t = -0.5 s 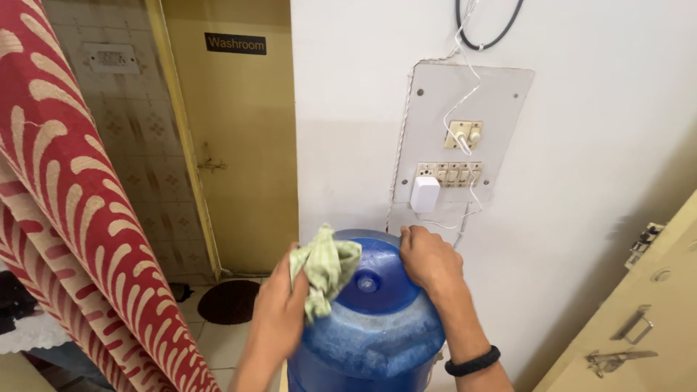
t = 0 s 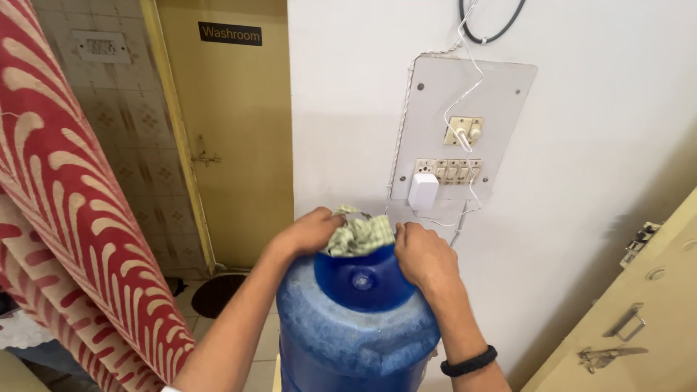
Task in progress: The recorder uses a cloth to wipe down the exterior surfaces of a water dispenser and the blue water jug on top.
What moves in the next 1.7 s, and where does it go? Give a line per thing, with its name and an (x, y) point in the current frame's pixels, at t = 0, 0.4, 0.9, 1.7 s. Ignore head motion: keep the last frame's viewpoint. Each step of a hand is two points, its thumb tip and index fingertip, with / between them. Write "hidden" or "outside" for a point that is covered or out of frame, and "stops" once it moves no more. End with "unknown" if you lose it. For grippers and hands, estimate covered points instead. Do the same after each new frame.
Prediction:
light green cloth: (359, 233) (323, 257) (353, 306) (370, 328)
left hand: (340, 220)/(332, 225) (301, 256)/(304, 241) (314, 304)/(286, 262) (329, 260)/(313, 242)

